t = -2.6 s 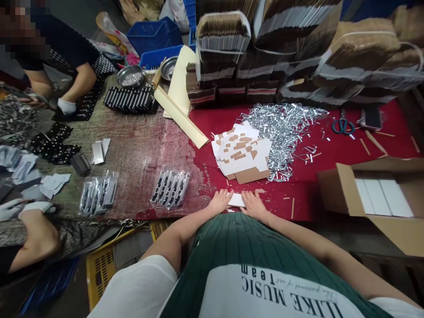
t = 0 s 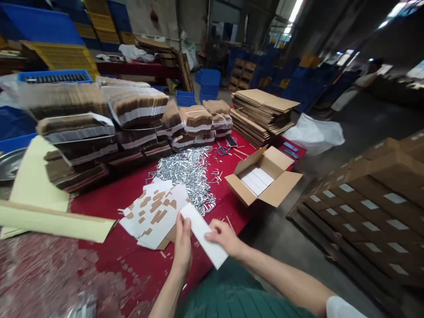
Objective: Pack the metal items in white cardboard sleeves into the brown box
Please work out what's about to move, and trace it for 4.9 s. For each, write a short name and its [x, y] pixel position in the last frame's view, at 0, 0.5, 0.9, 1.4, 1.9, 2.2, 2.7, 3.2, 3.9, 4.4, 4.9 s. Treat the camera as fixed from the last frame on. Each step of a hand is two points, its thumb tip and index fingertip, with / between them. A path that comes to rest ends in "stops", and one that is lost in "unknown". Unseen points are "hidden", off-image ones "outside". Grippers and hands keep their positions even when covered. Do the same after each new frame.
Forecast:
white cardboard sleeve box: hidden [266, 163] [267, 169] [269, 176] stops
white cardboard sleeve box: hidden [163, 227] [163, 231] [186, 237] [200, 271] [192, 267] [200, 274] [187, 256] [187, 255] [188, 254] [193, 258]
metal hinge in plastic bag: outside outside outside outside outside outside outside outside [115, 309] outside [190, 263]

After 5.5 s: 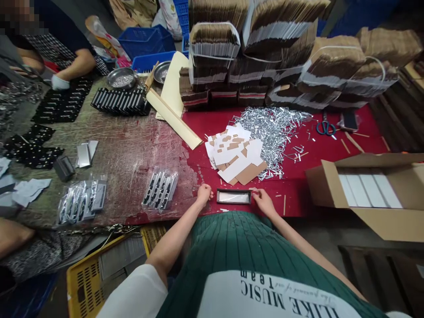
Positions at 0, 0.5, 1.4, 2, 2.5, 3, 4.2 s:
white cardboard sleeve box: [234, 197] [235, 197] [233, 201] [234, 201] [230, 201] [361, 179] hidden
white cardboard sleeve box: hidden hidden hidden hidden hidden [232, 166] [237, 211]
left hand: [213, 188]/[214, 188] [222, 192]/[220, 191] [229, 201]/[226, 189] [230, 208]/[231, 192] [228, 206]/[229, 191] [225, 169]/[219, 171] [231, 210]/[230, 204]
right hand: [252, 191]/[254, 190] [249, 197]/[249, 193] [237, 202]/[239, 191] [238, 209]/[238, 193] [232, 209]/[231, 198] [356, 178]/[368, 182] [228, 207]/[232, 213]

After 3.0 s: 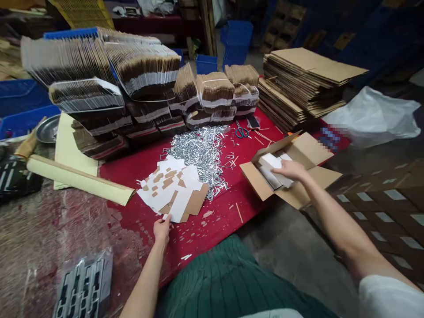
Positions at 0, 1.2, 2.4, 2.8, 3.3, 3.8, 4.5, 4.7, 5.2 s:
white cardboard sleeve box: [182, 202] [197, 257] [188, 231] [190, 232] [190, 231] [194, 233] [194, 233] [196, 234] [191, 236]
metal hinge in plastic bag: [101, 284] [101, 284] [101, 284] [107, 284] [132, 269] [199, 236] hidden hidden hidden
left hand: [171, 214]/[167, 218] [181, 269]/[183, 259] [129, 263]/[132, 256] [127, 277]/[104, 277] [135, 285]/[126, 273] [181, 255]/[186, 237] [185, 250]/[178, 231] [186, 251]/[181, 232] [183, 246]/[180, 228]
right hand: [270, 171]/[278, 170] [177, 269]/[186, 272] [177, 245]/[178, 244] [222, 190]/[222, 187] [201, 227]/[203, 223] [203, 232]/[204, 226] [195, 242]/[197, 225] [196, 244]/[197, 226] [194, 250]/[191, 235]

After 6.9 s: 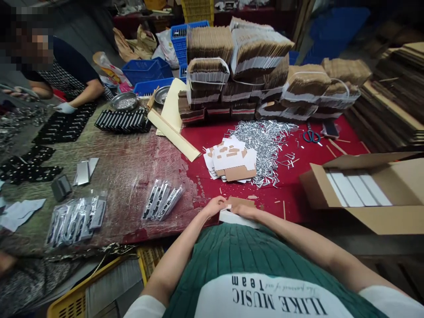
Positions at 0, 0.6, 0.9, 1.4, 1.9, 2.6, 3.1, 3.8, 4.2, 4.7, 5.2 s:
white cardboard sleeve box: [239, 212] [240, 218] [238, 212] [231, 192] [233, 194] [245, 192] [240, 201] [238, 201] [237, 206] [340, 175] [360, 189]
metal hinge in plastic bag: [158, 200] [158, 200] [158, 200] [160, 202] [192, 204] [198, 198] [239, 203] hidden hidden hidden hidden
metal hinge in plastic bag: [170, 202] [170, 202] [170, 202] [172, 199] [202, 208] [205, 205] stops
metal hinge in plastic bag: [150, 199] [150, 199] [150, 199] [151, 202] [182, 200] [183, 196] stops
left hand: [228, 204]/[226, 203] [231, 215]/[236, 212] [229, 214]/[229, 211] [172, 193]/[165, 189] [201, 208]/[194, 200] [206, 199]/[202, 186] [228, 198]/[230, 195] [233, 208]/[233, 195] [229, 212]/[233, 198] [216, 160]/[209, 157] [215, 156]/[212, 158]
right hand: [229, 206]/[234, 213] [243, 209]/[248, 213] [245, 197]/[250, 203] [235, 196]/[232, 195] [271, 190]/[272, 190] [257, 196]/[258, 195] [259, 196]/[254, 196] [243, 209]/[246, 198] [244, 209]/[241, 196] [334, 175]/[339, 177] [350, 180]/[355, 186]

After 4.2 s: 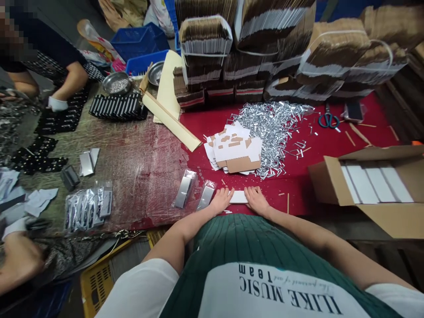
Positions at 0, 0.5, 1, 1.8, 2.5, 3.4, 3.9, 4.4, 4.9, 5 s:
white cardboard sleeve box: [238, 197] [360, 172] [378, 184] hidden hidden hidden hidden hidden hidden hidden
white cardboard sleeve box: hidden [231, 155] [230, 156] [233, 170] [240, 203] [232, 196] [236, 185] [237, 185] [234, 190] [238, 195]
metal hinge in plastic bag: [205, 197] [205, 197] [205, 197] [205, 197] [205, 197] [205, 197] [207, 193] [206, 197] [248, 199] [242, 197]
left hand: [231, 203]/[234, 189] [217, 150]/[209, 146] [216, 146]/[213, 148] [222, 167]/[217, 169] [232, 202]/[232, 185] [225, 197]/[225, 197] [206, 198]/[202, 192] [207, 205]/[201, 198] [236, 204]/[242, 190] [234, 198]/[239, 191]
right hand: [245, 200]/[242, 188] [353, 172]/[357, 173] [368, 174]/[373, 180] [230, 186]/[228, 177] [251, 197]/[252, 202] [243, 190]/[242, 196] [238, 189]/[237, 189] [266, 180]/[265, 180] [250, 194]/[249, 191] [253, 197]/[253, 193]

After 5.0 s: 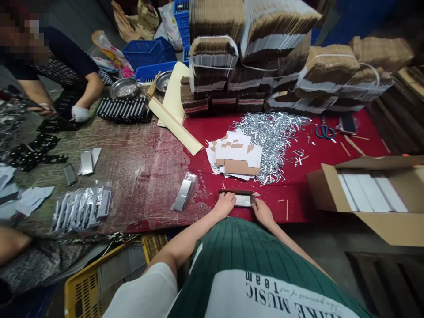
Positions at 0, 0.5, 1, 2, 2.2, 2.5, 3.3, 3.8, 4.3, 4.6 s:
white cardboard sleeve box: [238, 199] [235, 202] [236, 199] [407, 170] [390, 174] [384, 183] hidden hidden hidden hidden
white cardboard sleeve box: hidden hidden hidden hidden [234, 158] [236, 157] [240, 196] [236, 202] [239, 204] [240, 208]
left hand: [234, 202]/[239, 195] [228, 206]/[228, 191] [229, 206]/[232, 192] unknown
right hand: [253, 202]/[252, 198] [240, 206]/[244, 194] [241, 206]/[241, 193] [389, 179]/[418, 184] [380, 181]/[409, 187] [370, 180]/[391, 188] [230, 193]/[230, 180] [235, 216]/[228, 197] [255, 198]/[257, 194] [251, 203]/[254, 211]

